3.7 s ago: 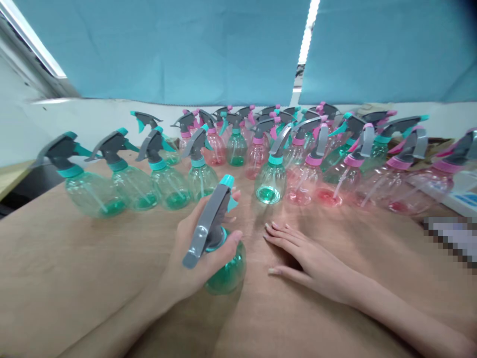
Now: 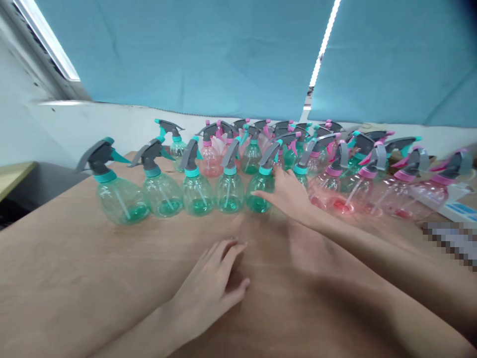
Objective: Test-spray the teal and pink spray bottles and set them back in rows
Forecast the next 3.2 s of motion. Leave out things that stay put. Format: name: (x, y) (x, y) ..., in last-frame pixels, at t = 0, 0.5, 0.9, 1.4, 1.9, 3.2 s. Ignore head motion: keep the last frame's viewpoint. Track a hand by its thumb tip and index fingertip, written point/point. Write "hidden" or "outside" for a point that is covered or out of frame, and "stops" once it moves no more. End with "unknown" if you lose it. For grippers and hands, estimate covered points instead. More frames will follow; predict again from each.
teal spray bottle with grey trigger head: (300, 177) (300, 177) (300, 177) (297, 186) (318, 223) (312, 281)
left hand: (241, 278)/(246, 249) (244, 279)/(250, 251) (262, 271)/(268, 244) (275, 267)/(282, 246) (284, 251)/(280, 234) (307, 268)/(323, 226)
right hand: (254, 191)/(268, 172) (271, 193)/(278, 177) (300, 184)/(308, 168) (290, 180)/(298, 177) (305, 223)/(314, 202) (307, 295)/(289, 246)

